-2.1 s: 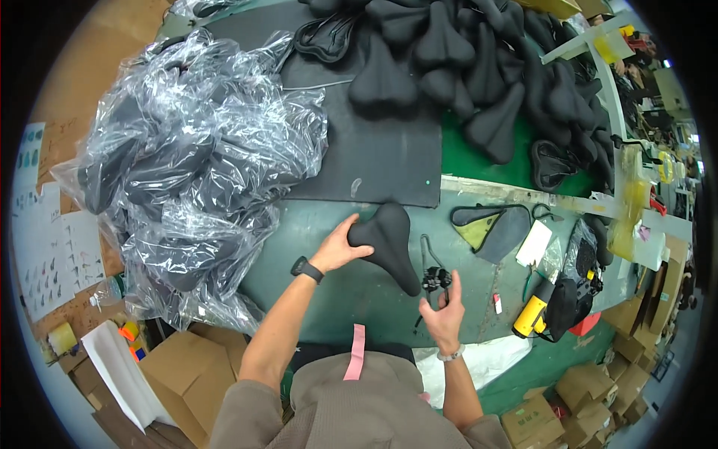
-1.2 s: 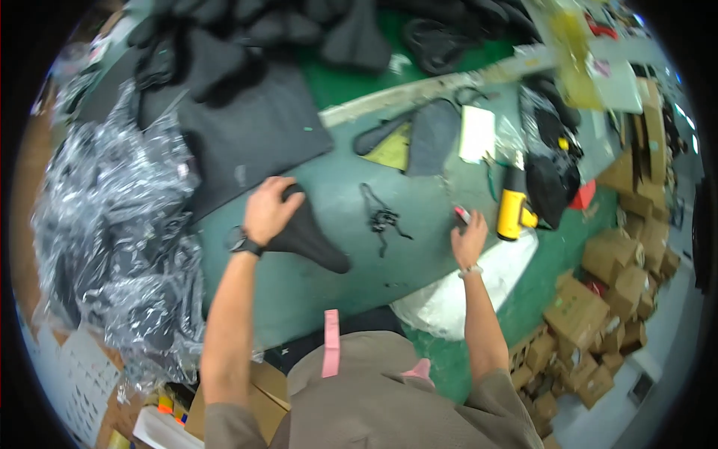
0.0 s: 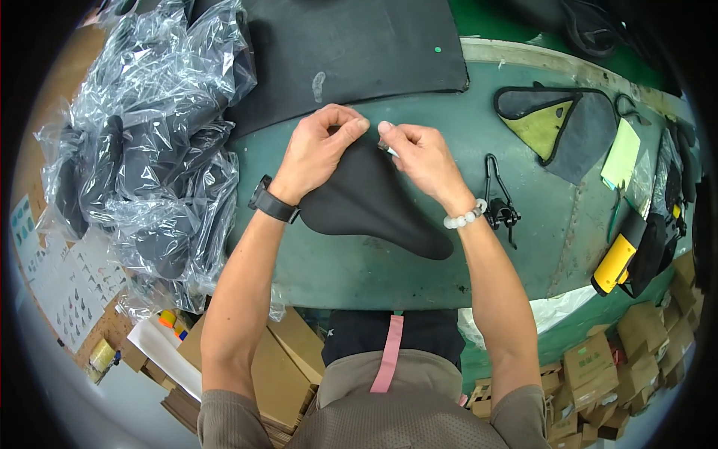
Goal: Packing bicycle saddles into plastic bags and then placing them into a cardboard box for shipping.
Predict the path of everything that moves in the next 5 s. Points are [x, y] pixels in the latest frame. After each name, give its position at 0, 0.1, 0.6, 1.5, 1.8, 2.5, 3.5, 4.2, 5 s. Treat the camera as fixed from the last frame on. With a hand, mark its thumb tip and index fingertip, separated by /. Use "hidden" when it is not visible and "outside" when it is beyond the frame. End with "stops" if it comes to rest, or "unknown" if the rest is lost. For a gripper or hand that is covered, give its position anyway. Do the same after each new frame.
black bicycle saddle: [368, 202] [368, 202] [373, 204] [374, 189] [389, 181] outside outside stops
small red and white lighter: [389, 149] [381, 146] [393, 143] [415, 139] [439, 244] outside outside [524, 70] [461, 225]
black bicycle saddle: outside outside outside outside outside outside outside [450, 37] [368, 194]
left hand: [362, 122]/[358, 128] [363, 122]/[359, 130] [364, 123]/[363, 131] [326, 210]/[321, 199] [332, 176]/[330, 176] [369, 217]/[368, 209] [423, 171]/[415, 160] [401, 48]/[365, 62] [369, 188]/[330, 142]
right hand: [381, 127]/[389, 150] [378, 125]/[389, 153] [376, 133]/[391, 151] [390, 145]/[409, 158] [412, 257]/[440, 242] outside outside [450, 69]/[458, 50] [462, 219]/[466, 204]

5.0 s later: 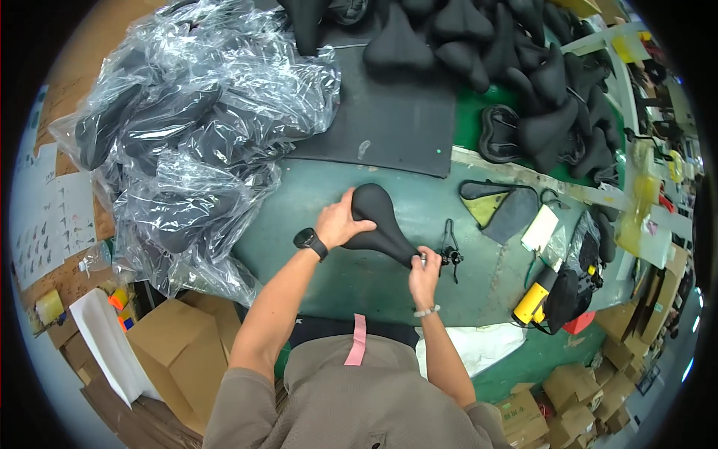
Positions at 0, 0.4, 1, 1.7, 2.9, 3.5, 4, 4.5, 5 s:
small red and white lighter: [423, 259] [486, 269] [474, 268] stops
black bicycle saddle: [379, 224] [377, 229] [341, 254] [365, 49] hidden hidden hidden hidden hidden
saddle in clear plastic bag: hidden hidden hidden hidden [210, 308] [160, 394] [217, 388] [236, 386] [209, 393]
saddle in clear plastic bag: hidden hidden hidden hidden [161, 254] [167, 215] [163, 368] [231, 387] [214, 393]
left hand: [372, 223]/[350, 186] [359, 226]/[349, 213] [326, 243]/[315, 232] [299, 304]/[297, 297] [226, 324]/[224, 314] [175, 406]/[168, 405] [226, 394]/[225, 399] [237, 386]/[239, 391] [202, 395]/[198, 391]
right hand: [422, 257]/[427, 248] [479, 265]/[491, 259] [374, 277]/[387, 257] [328, 91]/[357, 80] [238, 349]/[231, 329] [180, 231]/[188, 228] [161, 376]/[152, 360] [217, 387]/[216, 384] [159, 340]/[154, 336]

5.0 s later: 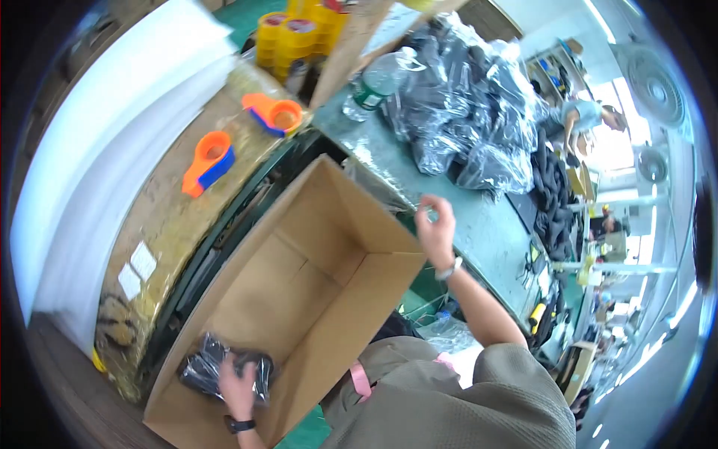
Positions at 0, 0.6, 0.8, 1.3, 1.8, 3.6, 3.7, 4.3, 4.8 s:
saddle in clear plastic bag: [245, 374] [240, 367] [239, 365] [235, 360] stops
saddle in clear plastic bag: [435, 152] [426, 185] [430, 192] [462, 218] [264, 339] hidden hidden hidden hidden
saddle in clear plastic bag: [494, 168] [494, 168] [494, 168] [492, 169] [347, 248] [256, 323] [256, 322] hidden hidden
saddle in clear plastic bag: hidden hidden hidden hidden hidden hidden hidden [484, 162] [452, 173]
saddle in clear plastic bag: hidden hidden hidden hidden hidden hidden [489, 171] [488, 199] [476, 213]
left hand: [253, 368]/[235, 359] [454, 200]/[441, 175] [439, 206]/[424, 181] [482, 208]/[467, 177] [258, 316]/[245, 325] [251, 330]/[227, 317] [247, 328]/[231, 316] [472, 190]/[462, 172] [434, 175]/[417, 171]
right hand: [416, 215]/[418, 205] [429, 183]/[426, 186] [438, 207]/[435, 209] [449, 185]/[447, 171] [364, 292]/[334, 265] [277, 330]/[271, 322] [274, 336]/[258, 323] [470, 216]/[484, 218] [464, 233]/[477, 235]

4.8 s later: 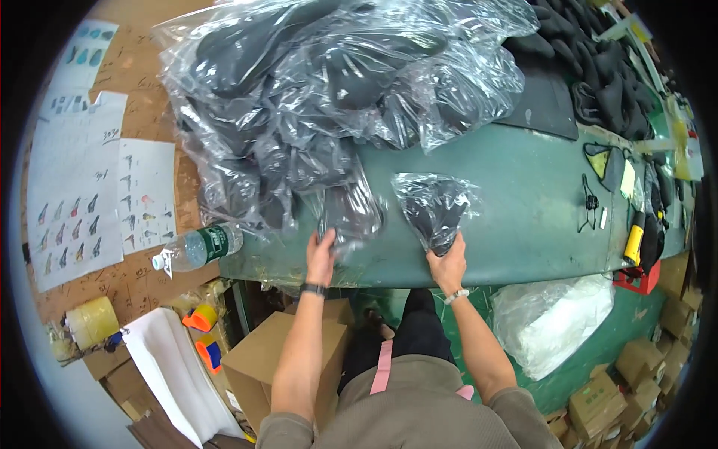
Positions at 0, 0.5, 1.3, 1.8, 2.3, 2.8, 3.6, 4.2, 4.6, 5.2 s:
saddle in clear plastic bag: [346, 211] [369, 264] [311, 383] [350, 336] [306, 367] stops
saddle in clear plastic bag: [435, 210] [433, 194] [259, 394] [294, 359] [306, 352] [308, 363] hidden hidden hidden hidden
saddle in clear plastic bag: hidden hidden hidden hidden hidden [304, 181] [407, 106] [423, 125] [395, 204] [402, 270]
saddle in clear plastic bag: hidden hidden hidden hidden hidden [381, 147] [471, 109] [503, 188] [510, 193] [504, 195]
left hand: [333, 229]/[325, 225] [386, 244]/[360, 238] [302, 367]/[308, 363] [351, 345]/[348, 339] [321, 366]/[308, 363] [323, 369]/[310, 358] [395, 147]/[362, 141] [393, 166]/[392, 166] [380, 239]/[349, 222] [412, 265]/[391, 241]
right hand: [432, 249]/[460, 230] [430, 231]/[451, 217] [298, 414]/[282, 386] [316, 372]/[313, 351] [318, 395]/[316, 386] [367, 257]/[381, 231] [476, 159]/[489, 137] [481, 226]/[500, 220] stops

